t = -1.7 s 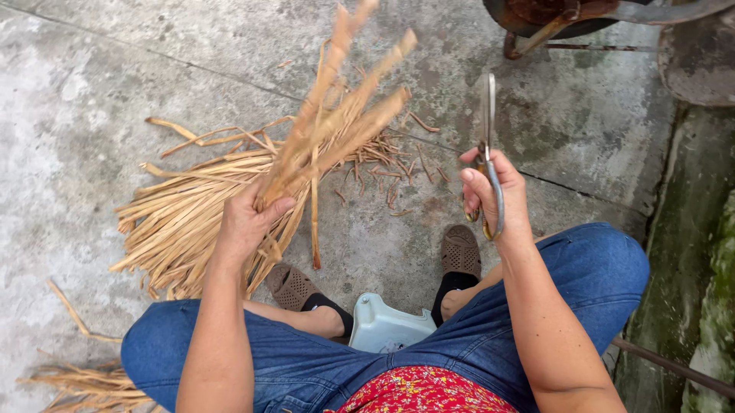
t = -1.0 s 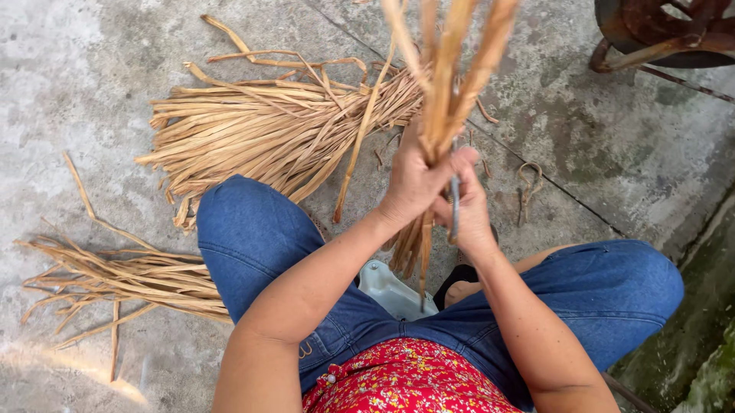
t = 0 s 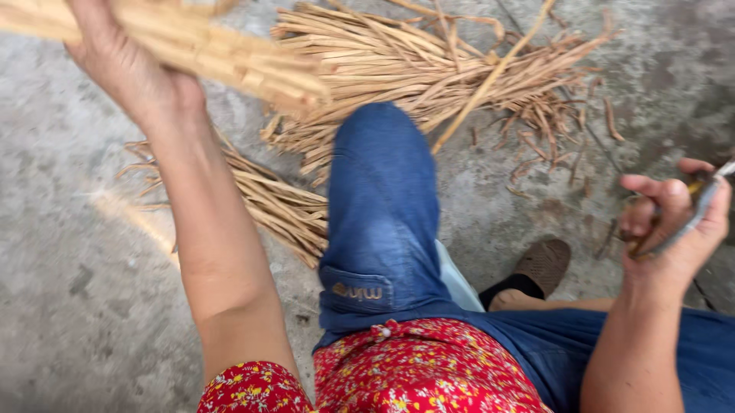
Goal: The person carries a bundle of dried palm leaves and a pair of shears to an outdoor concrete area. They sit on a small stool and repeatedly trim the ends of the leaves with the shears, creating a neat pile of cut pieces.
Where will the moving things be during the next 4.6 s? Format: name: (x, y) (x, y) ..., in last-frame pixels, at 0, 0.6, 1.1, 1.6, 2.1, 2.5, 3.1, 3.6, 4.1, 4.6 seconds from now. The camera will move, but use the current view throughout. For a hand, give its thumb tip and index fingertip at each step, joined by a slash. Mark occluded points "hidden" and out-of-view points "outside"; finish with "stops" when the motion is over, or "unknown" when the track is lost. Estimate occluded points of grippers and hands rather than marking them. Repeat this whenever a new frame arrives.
metal shears: (696, 201) (694, 194) (722, 194) (719, 214) (712, 216) (716, 204) (684, 195) (622, 184) (564, 170) (623, 189)
bunch of dried palm leaves: (395, 167) (231, 186) hidden hidden hidden hidden hidden hidden hidden hidden
bunch of dried palm leaves: hidden hidden hidden hidden (439, 125) (453, 58) (436, 63) (468, 91) (495, 117) (458, 105)
right hand: (670, 182)/(682, 173) (656, 192)/(673, 184) (677, 202)/(699, 184) (674, 220)/(696, 200) (670, 222)/(691, 203) (677, 207)/(696, 188) (648, 199)/(665, 177) (593, 189)/(612, 170) (538, 193)/(563, 175) (599, 194)/(615, 182)

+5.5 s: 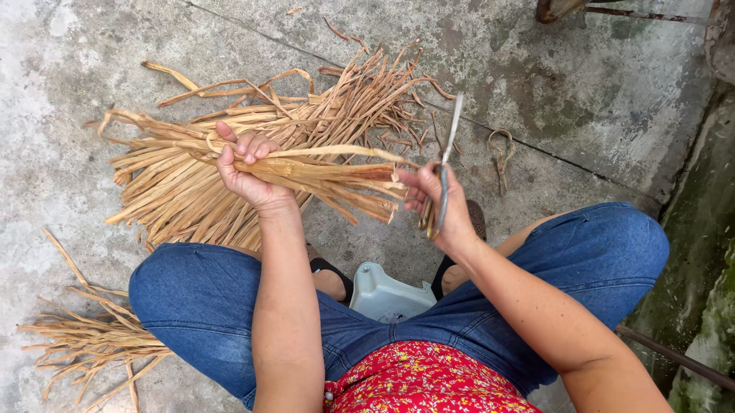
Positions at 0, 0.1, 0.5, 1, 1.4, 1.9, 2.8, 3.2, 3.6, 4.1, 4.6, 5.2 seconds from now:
metal shears: (444, 168) (458, 157) (438, 156) (444, 159) (435, 157) (373, 215) (387, 191) (372, 224) (420, 151) (414, 159) (412, 171) (418, 175)
bunch of dried palm leaves: (270, 163) (270, 162) (270, 160) (281, 145) (282, 147) (296, 146) (334, 141) (275, 113) (270, 105) (328, 119) (328, 123) (330, 127)
left hand: (226, 145)/(218, 126) (227, 146)/(221, 125) (252, 142)/(244, 112) (288, 140)/(269, 104) (278, 129)/(260, 107) (303, 131)/(297, 118) (337, 115)/(339, 118) (264, 58)/(273, 41) (267, 80)/(304, 77) (353, 128)/(367, 129) (343, 126)/(365, 122) (355, 146)/(363, 128)
right hand: (422, 173)/(424, 175) (433, 162)/(434, 164) (412, 176)/(425, 161) (421, 172)/(423, 170) (410, 174)/(420, 164) (387, 224)/(382, 205) (372, 219)/(379, 200) (360, 242)/(364, 220) (401, 184)/(415, 135) (397, 192)/(411, 139) (396, 203)/(410, 157) (400, 201)/(402, 162)

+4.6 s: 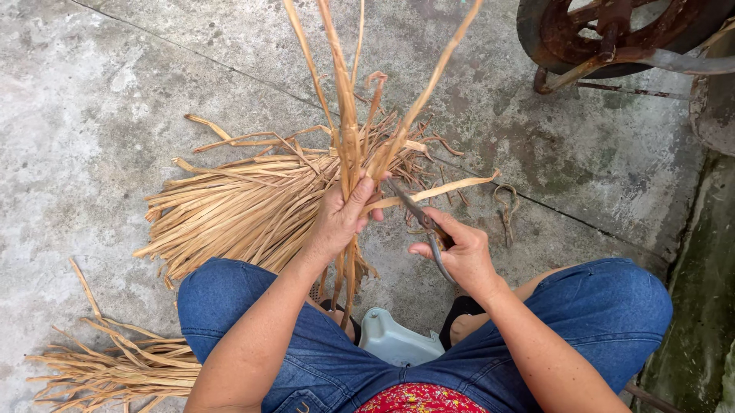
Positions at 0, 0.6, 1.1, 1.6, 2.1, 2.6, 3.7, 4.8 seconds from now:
metal shears: (426, 223) (432, 226) (440, 213) (451, 212) (441, 215) (437, 222) (440, 233) (489, 204)
bunch of dried palm leaves: (354, 178) (354, 181) (367, 179) (377, 191) (363, 181) (369, 190) (272, 198) (318, 201)
left hand: (367, 181)/(385, 178) (376, 199)/(383, 183) (383, 206)/(393, 190) (385, 214)/(392, 213) (361, 203)/(366, 209) (362, 217)/(369, 207) (282, 203)/(292, 198) (316, 227)/(330, 221)
right hand: (411, 252)/(424, 210) (415, 249)/(417, 214) (423, 240)/(428, 216) (430, 240)/(446, 210) (425, 242)/(440, 214) (417, 252)/(434, 219) (427, 245)/(422, 223) (465, 216)/(469, 200)

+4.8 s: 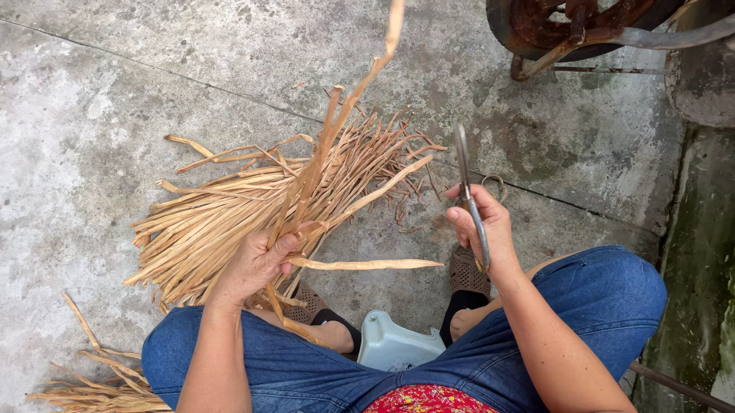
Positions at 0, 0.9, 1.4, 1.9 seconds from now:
metal shears: (469, 198) (486, 196) (446, 217) (449, 214)
bunch of dried palm leaves: (299, 212) (330, 233) (328, 219) (329, 225)
left hand: (298, 239)/(313, 231) (319, 257)/(322, 262) (311, 251)/(329, 246) (320, 250)/(334, 252)
right hand: (446, 213)/(449, 196) (464, 219)/(468, 191) (430, 240)/(430, 211) (427, 232)/(434, 207)

